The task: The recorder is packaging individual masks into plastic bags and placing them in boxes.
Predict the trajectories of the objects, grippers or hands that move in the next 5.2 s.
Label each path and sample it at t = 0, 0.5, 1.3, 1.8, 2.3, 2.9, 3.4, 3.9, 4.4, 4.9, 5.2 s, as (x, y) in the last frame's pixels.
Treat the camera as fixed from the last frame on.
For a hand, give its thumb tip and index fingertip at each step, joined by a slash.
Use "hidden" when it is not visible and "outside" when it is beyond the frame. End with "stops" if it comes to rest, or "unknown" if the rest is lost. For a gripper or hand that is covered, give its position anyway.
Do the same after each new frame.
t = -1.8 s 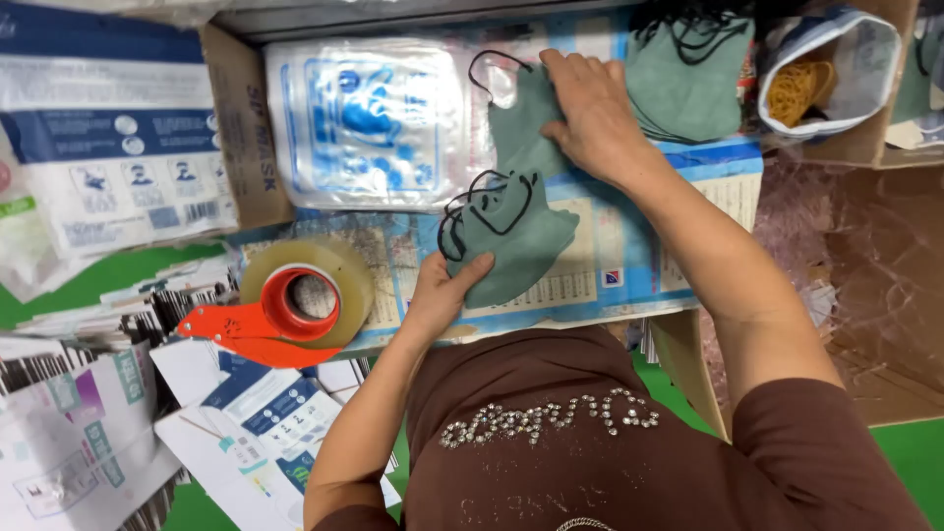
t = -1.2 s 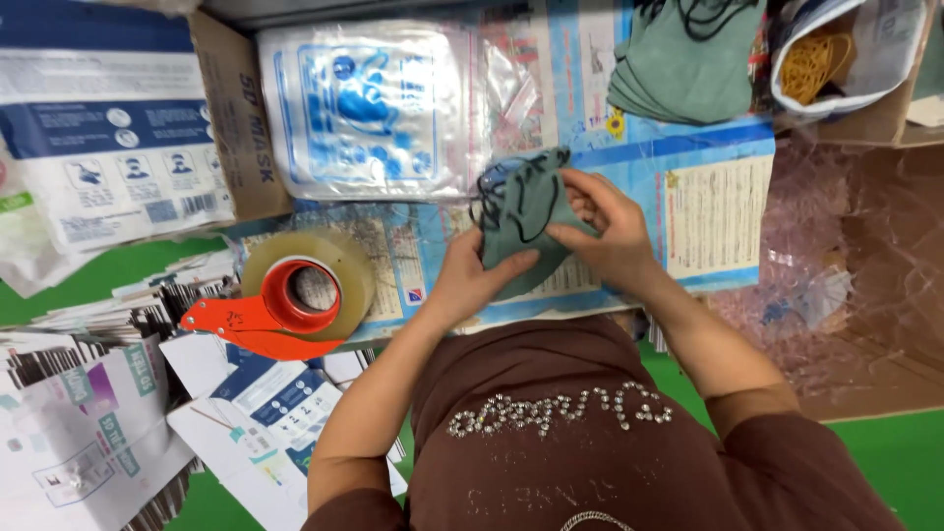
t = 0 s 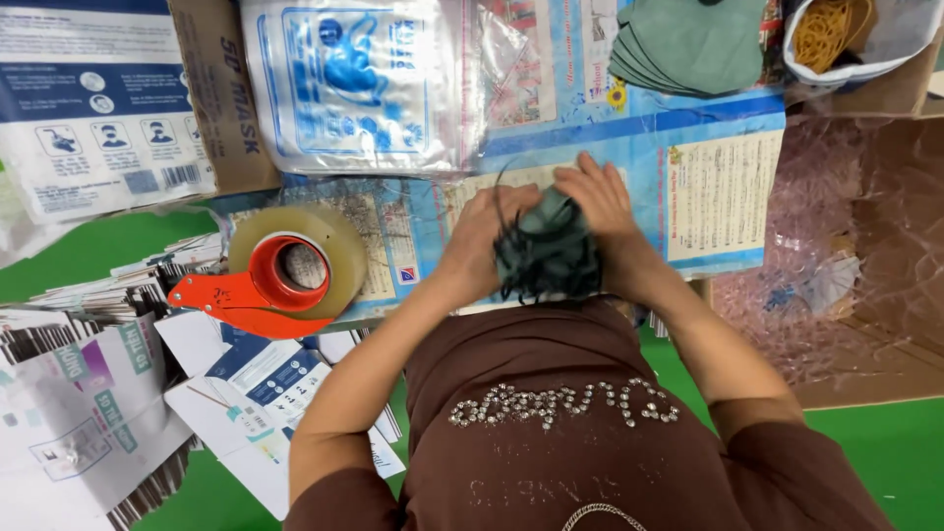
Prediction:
stack of green face masks: (547, 248) (566, 280) (557, 77) (515, 72) (536, 108) (558, 234) (540, 194) (603, 234) (569, 278) (570, 268) (572, 269)
clear plastic bag: (366, 86) (366, 86) (366, 86) (358, 78) (438, 108) (573, 224) (561, 184) (603, 217) (560, 254) (568, 251) (577, 246)
left hand: (532, 245)/(536, 196) (534, 274)/(557, 230) (427, 95)/(405, 65) (426, 78)/(418, 64) (467, 164)/(463, 150) (558, 261)/(559, 223) (565, 217)/(562, 153) (581, 256)/(567, 173) (548, 233)/(528, 145) (548, 245)/(531, 147) (549, 238)/(549, 163)
right hand: (572, 254)/(563, 188) (573, 243)/(563, 215) (526, 107)/(524, 89) (486, 116)/(501, 82) (515, 156)/(502, 133) (547, 254)/(544, 214) (559, 232)/(561, 212) (652, 132)/(693, 108) (546, 169)/(545, 137) (562, 171)/(556, 132) (853, 138)/(867, 123)

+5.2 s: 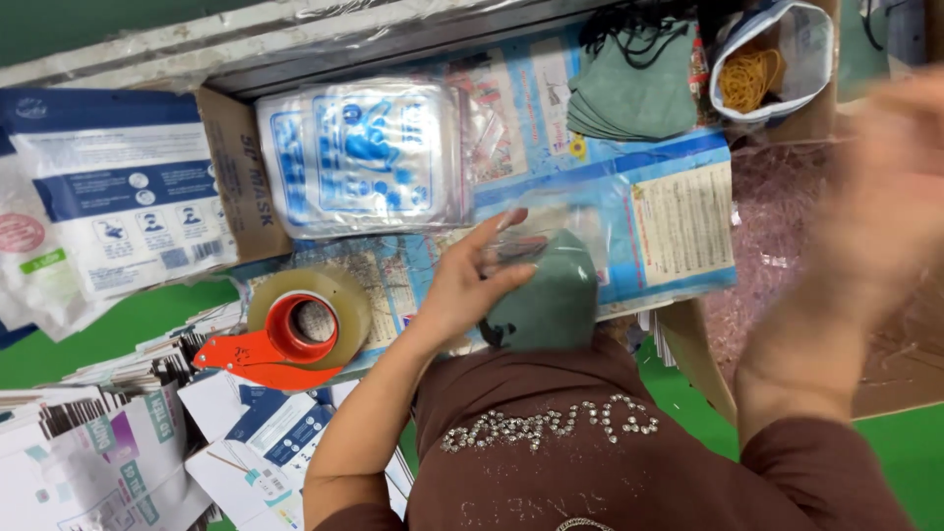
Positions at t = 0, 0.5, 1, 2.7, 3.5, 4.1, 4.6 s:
stack of green face masks: (546, 298) (574, 314) (562, 301) outside outside hidden hidden
clear plastic bag: (549, 277) (571, 294) (563, 283) outside outside hidden hidden
stack of green face masks: hidden hidden hidden hidden (772, 274) (538, 288) (554, 298)
left hand: (528, 273)/(521, 208) (552, 282)/(547, 210) (524, 258)/(543, 233) (366, 248)/(347, 215) (437, 247)/(503, 207) (513, 285)/(512, 253) (533, 306)/(547, 268)
right hand: (762, 164)/(768, 152) (569, 227)/(573, 200) (832, 283)/(834, 287) outside (568, 285)/(567, 229) (553, 268)/(543, 225) (557, 286)/(547, 243)

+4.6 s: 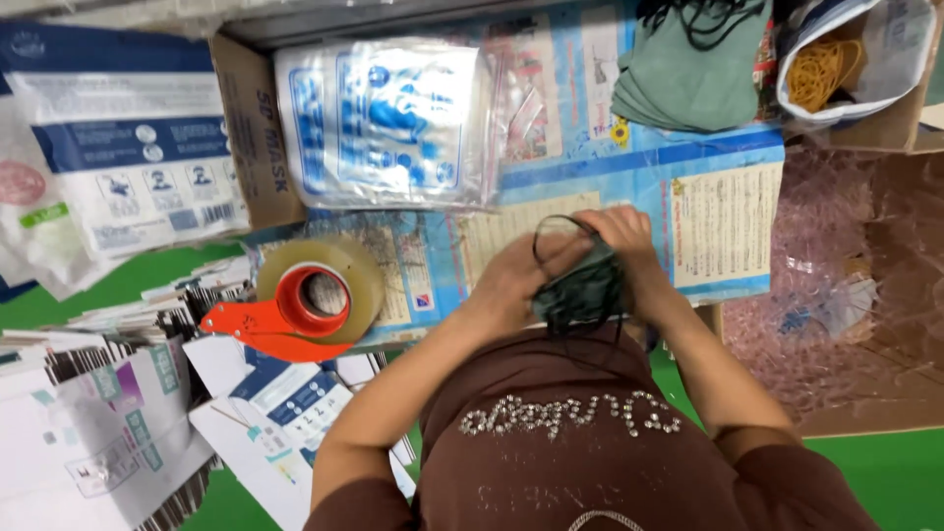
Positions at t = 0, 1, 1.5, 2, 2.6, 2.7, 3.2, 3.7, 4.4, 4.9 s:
stack of green face masks: (580, 288) (551, 123) (554, 150) (557, 285) (549, 254) (565, 258) (565, 269) (565, 311) (576, 286) (591, 331)
clear plastic bag: (395, 125) (395, 127) (459, 144) (562, 272) (563, 250) (566, 254) (574, 244) (556, 293) (577, 272) (600, 314)
left hand: (556, 293)/(578, 256) (464, 131)/(455, 121) (489, 203)/(484, 185) (543, 295)/(541, 267) (556, 275)/(537, 250) (545, 264)/(527, 248) (532, 270)/(504, 265) (551, 288)/(541, 197) (541, 250)/(566, 214) (550, 274)/(578, 248)
right hand: (583, 275)/(578, 228) (521, 161)/(531, 122) (535, 186)/(525, 171) (558, 299)/(548, 240) (575, 255)/(581, 251) (618, 217)/(626, 209) (692, 194)/(688, 194) (556, 224)/(553, 194) (808, 286)/(815, 285) (654, 281)/(648, 258)

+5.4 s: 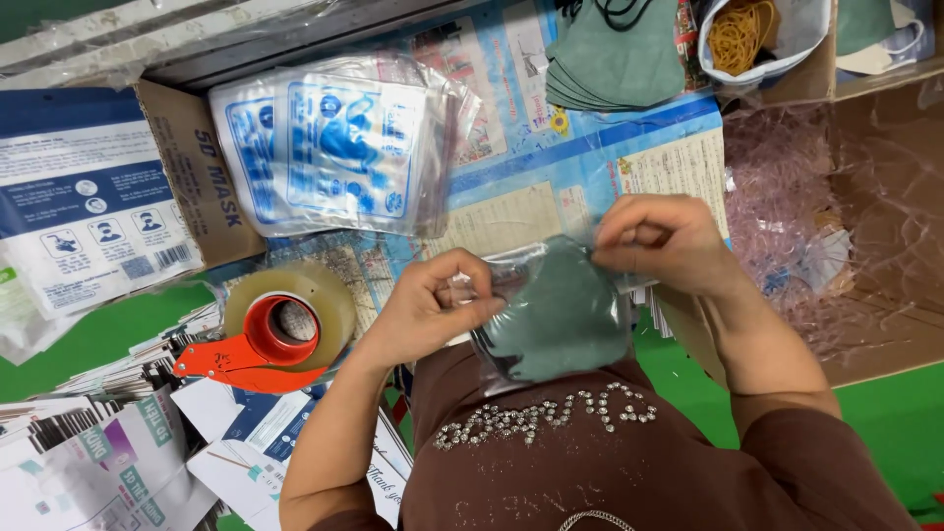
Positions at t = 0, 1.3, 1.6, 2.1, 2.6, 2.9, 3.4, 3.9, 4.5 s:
stack of green face masks: (553, 314) outside outside hidden hidden hidden hidden hidden hidden
clear plastic bag: (553, 314) outside outside hidden hidden hidden hidden hidden hidden
stack of green face masks: hidden hidden outside (526, 226) (537, 229) (517, 256) (538, 287) (557, 292) (543, 129)
left hand: (487, 311)/(481, 301) (526, 233)/(527, 221) (535, 251)/(525, 221) (512, 256)/(491, 196) (460, 285)/(493, 228) (512, 264)/(503, 214) (511, 281)/(516, 251) (540, 305)/(558, 271) (387, 180)/(375, 165)

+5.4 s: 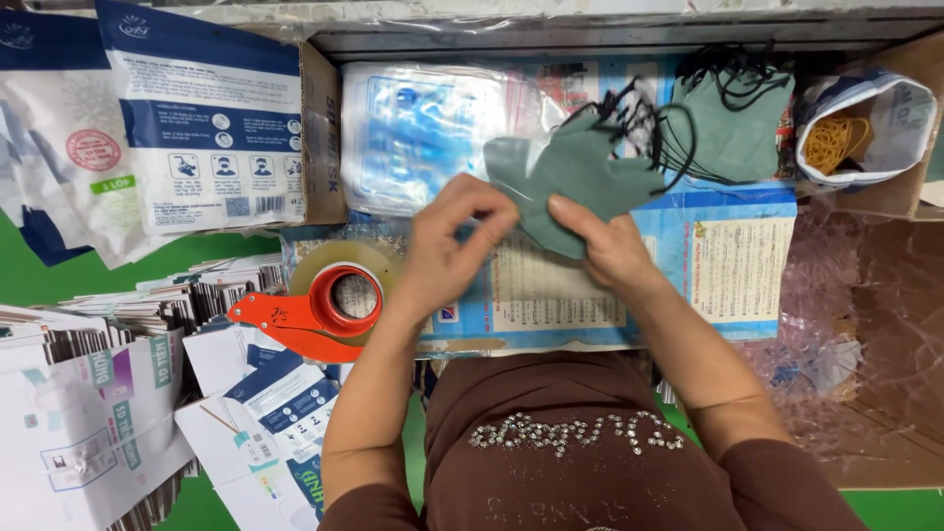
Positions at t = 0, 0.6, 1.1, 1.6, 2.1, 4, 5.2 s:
stack of green face masks: (578, 177) (583, 299) (580, 278) (556, 285) (566, 290) (585, 305) (598, 345)
clear plastic bag: (501, 170) (592, 290) (592, 264) (568, 270) (604, 255) (591, 283) (606, 344)
left hand: (504, 209)/(501, 202) (582, 321)/(583, 286) (563, 262)/(558, 255) (541, 254)/(560, 256) (556, 264)/(580, 256) (557, 273)/(572, 234) (529, 323)/(531, 310)
right hand: (553, 204)/(547, 183) (560, 313)/(551, 282) (624, 249)/(637, 225) (575, 301)/(588, 255) (570, 314)/(562, 272) outside (661, 306)/(662, 291)

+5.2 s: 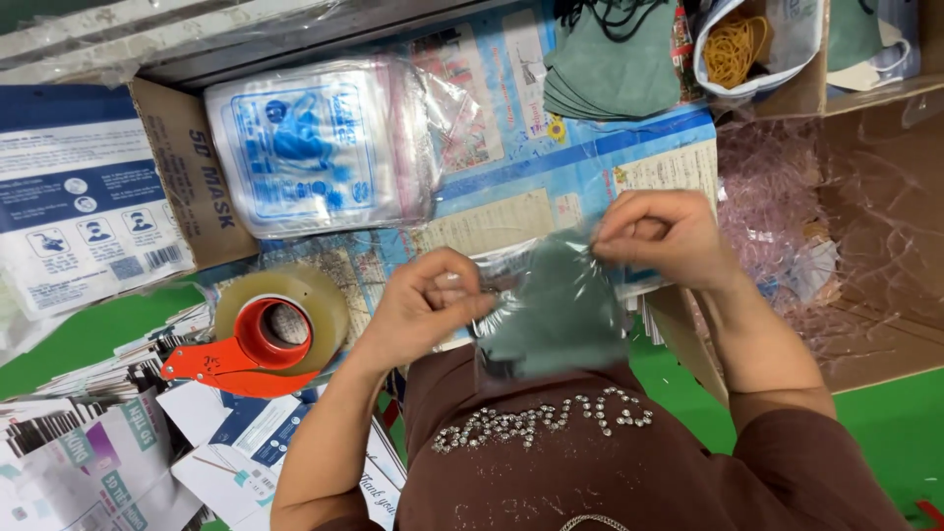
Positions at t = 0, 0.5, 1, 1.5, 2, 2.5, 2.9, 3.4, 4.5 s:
stack of green face masks: (550, 310) outside hidden hidden hidden hidden hidden hidden hidden
clear plastic bag: (550, 310) outside hidden hidden hidden hidden hidden hidden hidden
stack of green face masks: hidden hidden hidden (524, 97) (560, 260) (526, 255) (531, 277) (551, 298) (437, 100)
left hand: (475, 304)/(474, 290) (256, 150)/(186, 138) (478, 260)/(485, 248) (507, 211)/(462, 141) (504, 246)/(489, 186) (490, 262)/(504, 226) (510, 276)/(519, 225) (523, 288)/(542, 265) (360, 149)/(355, 147)
right hand: (610, 255)/(607, 239) (590, 150)/(583, 131) unknown

